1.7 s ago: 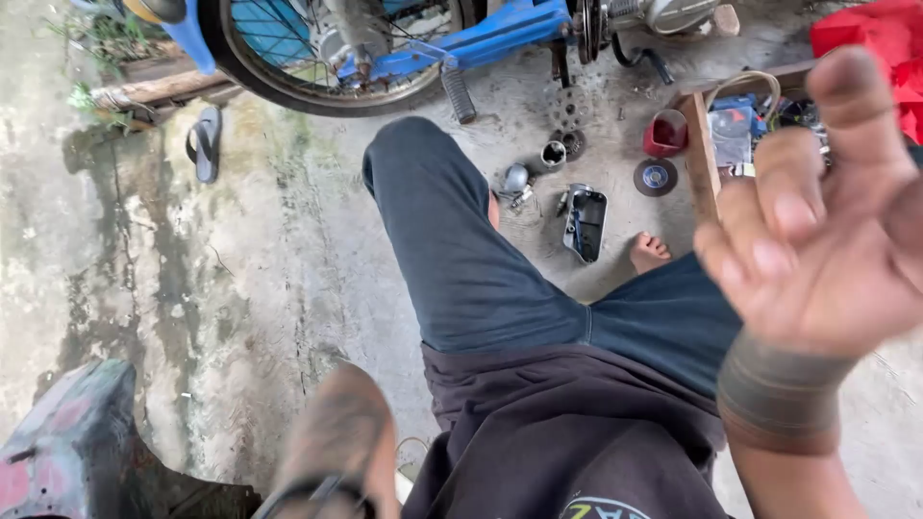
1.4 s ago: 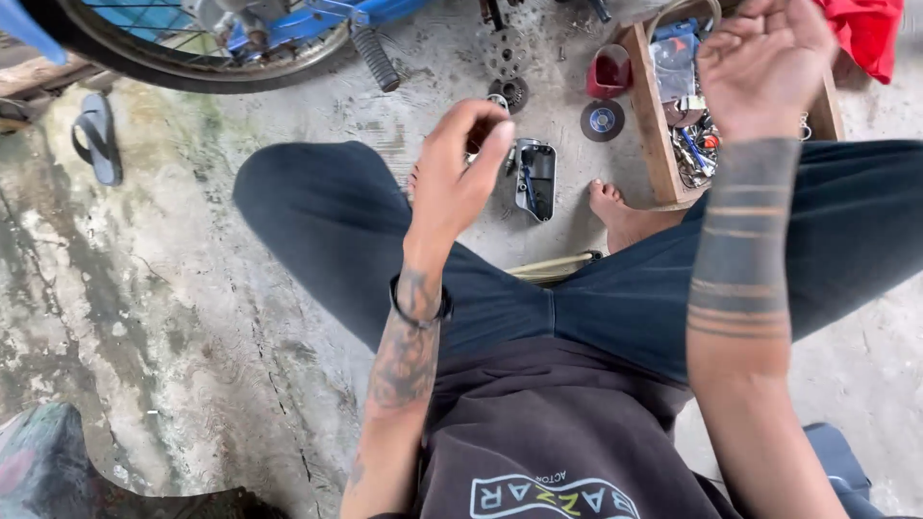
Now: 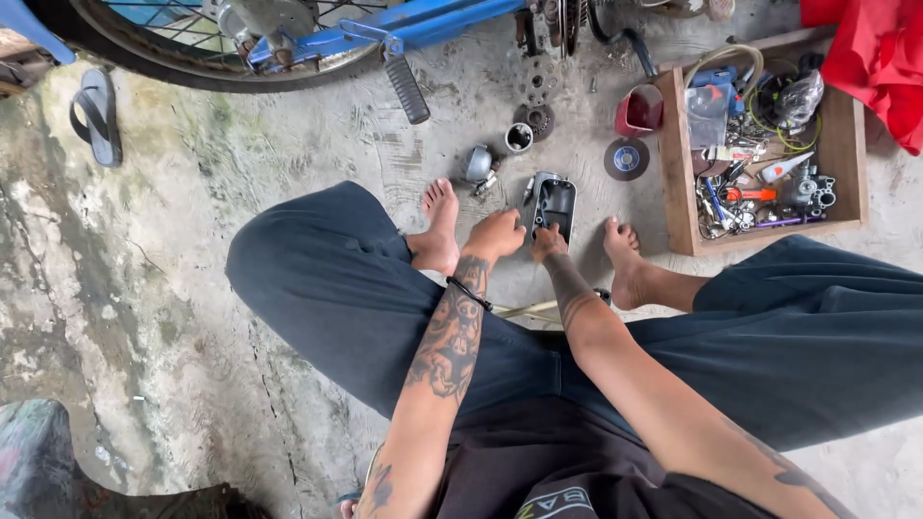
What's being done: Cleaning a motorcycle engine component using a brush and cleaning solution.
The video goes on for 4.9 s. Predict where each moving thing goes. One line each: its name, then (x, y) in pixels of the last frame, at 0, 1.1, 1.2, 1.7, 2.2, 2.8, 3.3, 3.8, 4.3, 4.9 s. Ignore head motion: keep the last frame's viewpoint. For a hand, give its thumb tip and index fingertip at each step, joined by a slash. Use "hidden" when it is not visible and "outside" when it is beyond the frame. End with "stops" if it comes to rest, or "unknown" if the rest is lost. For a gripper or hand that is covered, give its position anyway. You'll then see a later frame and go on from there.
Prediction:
grey metal engine housing: (551, 209) (573, 221) (580, 235) (520, 342) (479, 348) (540, 321) (535, 314) (535, 301) (533, 307) (535, 291)
blue-handled cleaning brush: hidden hidden hidden (569, 334) (597, 307) (640, 262) (605, 270) (607, 256) (655, 222) (595, 265)
left hand: (527, 229)/(520, 222) (529, 234)/(518, 224) (536, 231)/(514, 220) (517, 244)/(543, 226) (463, 258)/(501, 221) (532, 259)/(546, 229) (530, 257)/(540, 226) (522, 248)/(534, 221) (514, 255)/(528, 222) (511, 240)/(523, 214)
right hand: (532, 247)/(536, 238) (578, 220)/(569, 224) (593, 230)/(590, 227) (555, 380)/(567, 347) (641, 321)/(642, 307) (636, 265)/(659, 255) (598, 265)/(617, 253) (600, 256)/(621, 246) (648, 228)/(668, 223) (596, 257)/(616, 253)

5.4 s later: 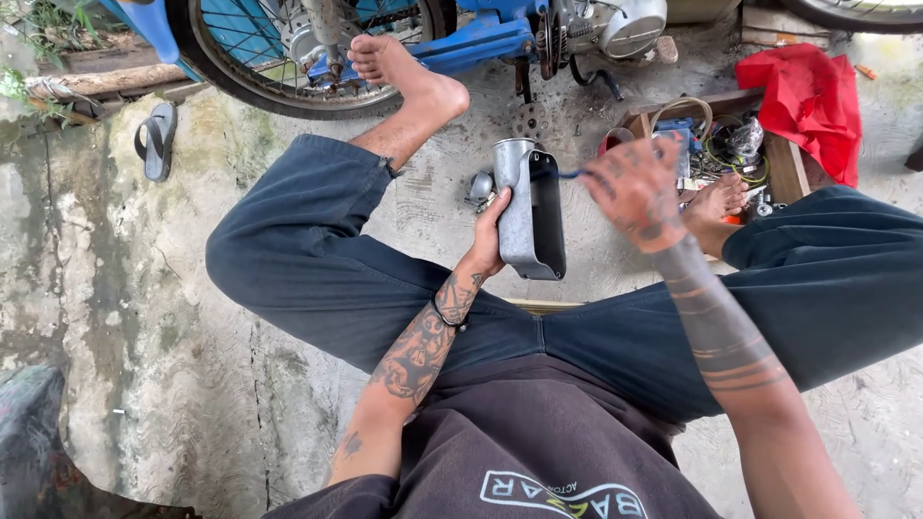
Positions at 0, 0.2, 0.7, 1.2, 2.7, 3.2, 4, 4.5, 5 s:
blue-handled cleaning brush: (580, 173) (623, 137) (630, 141) (584, 178) (623, 131) (614, 147) (556, 177) (552, 201) (552, 186)
right hand: (580, 170)/(592, 165) (628, 143)/(638, 138) (633, 144)/(643, 138) (591, 170)/(603, 164) (622, 136)/(638, 130) (620, 148)/(633, 142) (572, 185)/(567, 176) (562, 199)/(546, 187) (567, 195)/(548, 182)

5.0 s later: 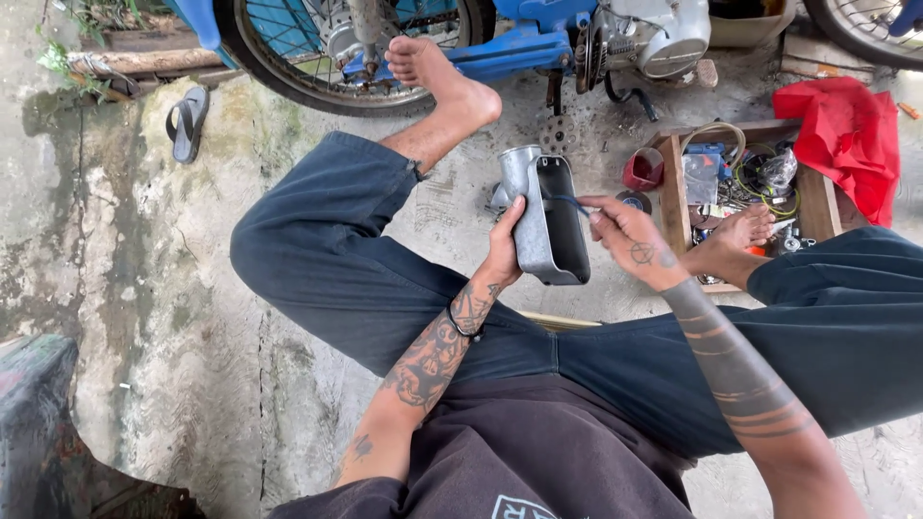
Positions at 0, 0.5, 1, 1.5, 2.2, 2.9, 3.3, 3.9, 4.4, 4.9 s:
grey metal engine housing: (545, 216) (533, 211) (540, 212) (533, 210) (530, 206) (536, 208) (541, 208) (527, 209) (529, 217) (525, 217)
blue-handled cleaning brush: (580, 206) (574, 237) (572, 205) (571, 232) (574, 235) (583, 255) (596, 237) (580, 255) (604, 249) (574, 257)
left hand: (528, 194)/(545, 189) (510, 186)/(530, 181) (519, 186)/(536, 182) (513, 186)/(530, 180) (507, 184)/(524, 180) (533, 189)/(539, 181) (533, 199)/(540, 181) (510, 210)/(519, 191) (509, 222)/(520, 198) (509, 223)/(520, 203)
right hand: (594, 216)/(576, 201) (590, 237)/(570, 223) (587, 223)/(573, 199) (582, 236)/(564, 221) (583, 244)/(562, 226) (593, 257)/(574, 243) (605, 249)/(587, 235) (597, 261)/(576, 251) (618, 258)/(596, 243) (592, 263)/(567, 251)

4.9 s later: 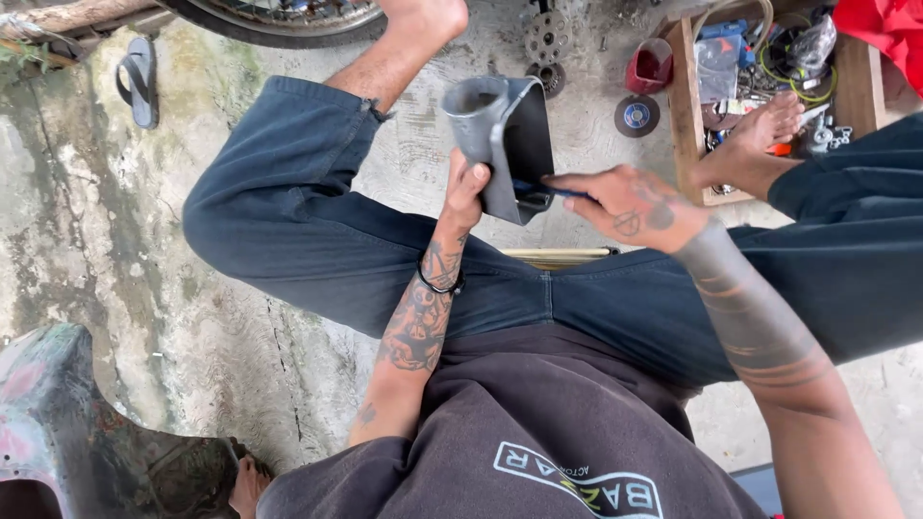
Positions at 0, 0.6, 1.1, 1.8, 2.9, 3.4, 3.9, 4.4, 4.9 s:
grey metal engine housing: (503, 148) (535, 163) (537, 159) (544, 161) (547, 157) (545, 155) (534, 148) stops
blue-handled cleaning brush: (560, 190) (641, 90) (619, 109) (651, 74) (592, 122) (637, 75) (594, 96) (580, 110) (672, 49)
left hand: (485, 158)/(496, 132) (511, 139)/(532, 128) (512, 133)/(536, 128) (523, 129)/(542, 121) (515, 124)/(529, 116) (508, 132)/(537, 126) (502, 129)/(527, 118) (516, 124)/(530, 110) (499, 132)/(530, 124)
right hand: (580, 196)/(552, 184) (651, 123)/(646, 107) (644, 105)/(645, 102) (656, 88)/(655, 78) (611, 118)/(611, 109) (641, 79)/(650, 70) (619, 90)/(627, 86) (589, 117)/(591, 108) (677, 51)/(689, 40)

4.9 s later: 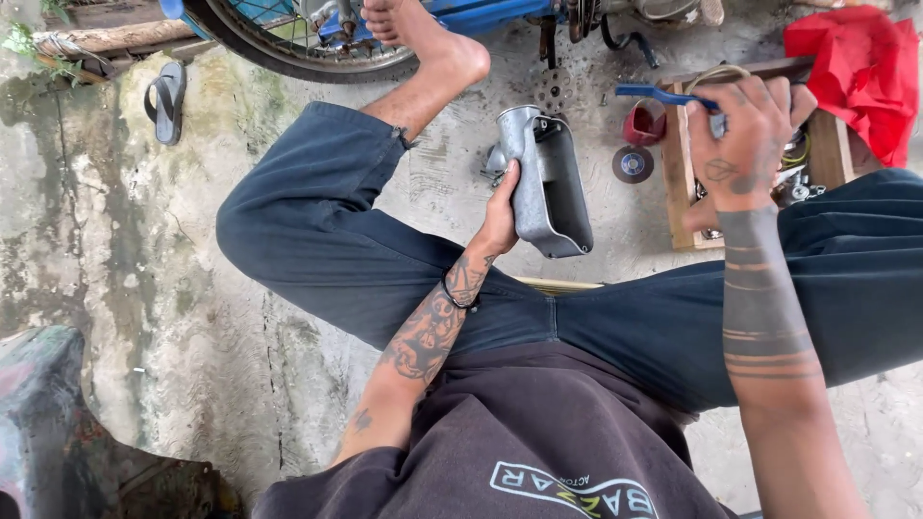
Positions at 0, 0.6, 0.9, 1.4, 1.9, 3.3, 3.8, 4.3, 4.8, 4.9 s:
grey metal engine housing: (545, 182) (548, 181) (547, 181) (554, 186) (544, 179) (552, 187) (546, 176) (555, 179) (568, 180) (565, 175)
blue-handled cleaning brush: (672, 98) (599, 151) (603, 144) (611, 136) (659, 105) (615, 123) (800, 100) (697, 103) (669, 155) (697, 144)
left hand: (515, 161)/(543, 157) (528, 160)/(541, 150) (528, 157)/(538, 148) (543, 154)/(543, 148) (517, 162)/(540, 155) (542, 172)/(547, 149) (540, 181)/(543, 139) (549, 197)/(543, 142) (581, 219)/(556, 142) (579, 211)/(552, 138)
right hand: (676, 100)/(687, 92) (619, 142)/(619, 137) (627, 141)/(629, 134) (633, 135)/(633, 128) (666, 113)/(671, 107) (644, 124)/(642, 117) (751, 149)/(753, 121) (707, 122)/(701, 128) (695, 189)/(711, 141) (714, 152)/(724, 136)

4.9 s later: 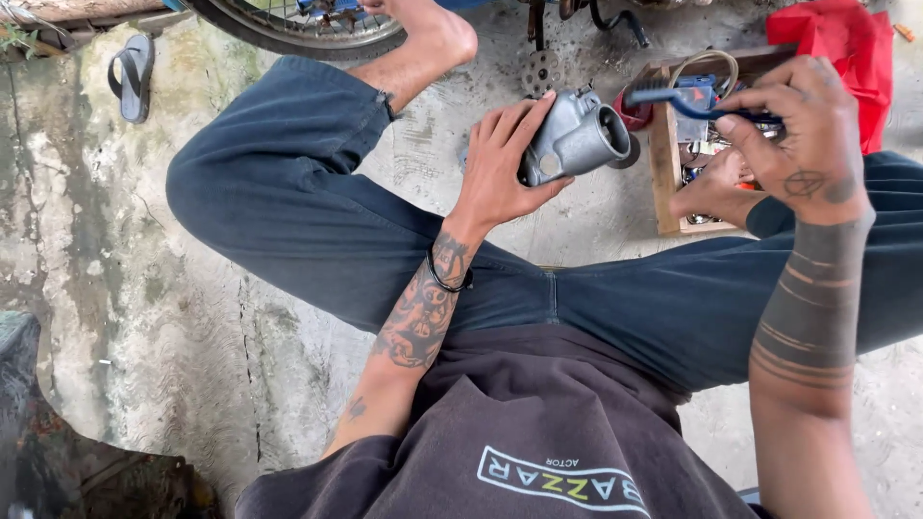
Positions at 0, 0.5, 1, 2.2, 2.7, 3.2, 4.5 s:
grey metal engine housing: (562, 140) (539, 140) (571, 151) (572, 174) (564, 170) (562, 131) (546, 140)
blue-handled cleaning brush: (698, 111) (670, 135) (729, 104) (652, 129) (674, 105) (695, 62) (600, 116)
left hand: (576, 179)/(551, 99) (545, 170)/(550, 114) (569, 183)/(556, 121) (578, 198)/(564, 119) (557, 167)/(567, 130) (551, 102)/(563, 108) (538, 118)/(555, 123)
right hand: (716, 119)/(726, 104) (689, 137)/(707, 117) (699, 132)/(723, 110) (670, 143)/(681, 115) (670, 104)/(680, 93) (677, 73)/(699, 62) (586, 117)/(604, 108)

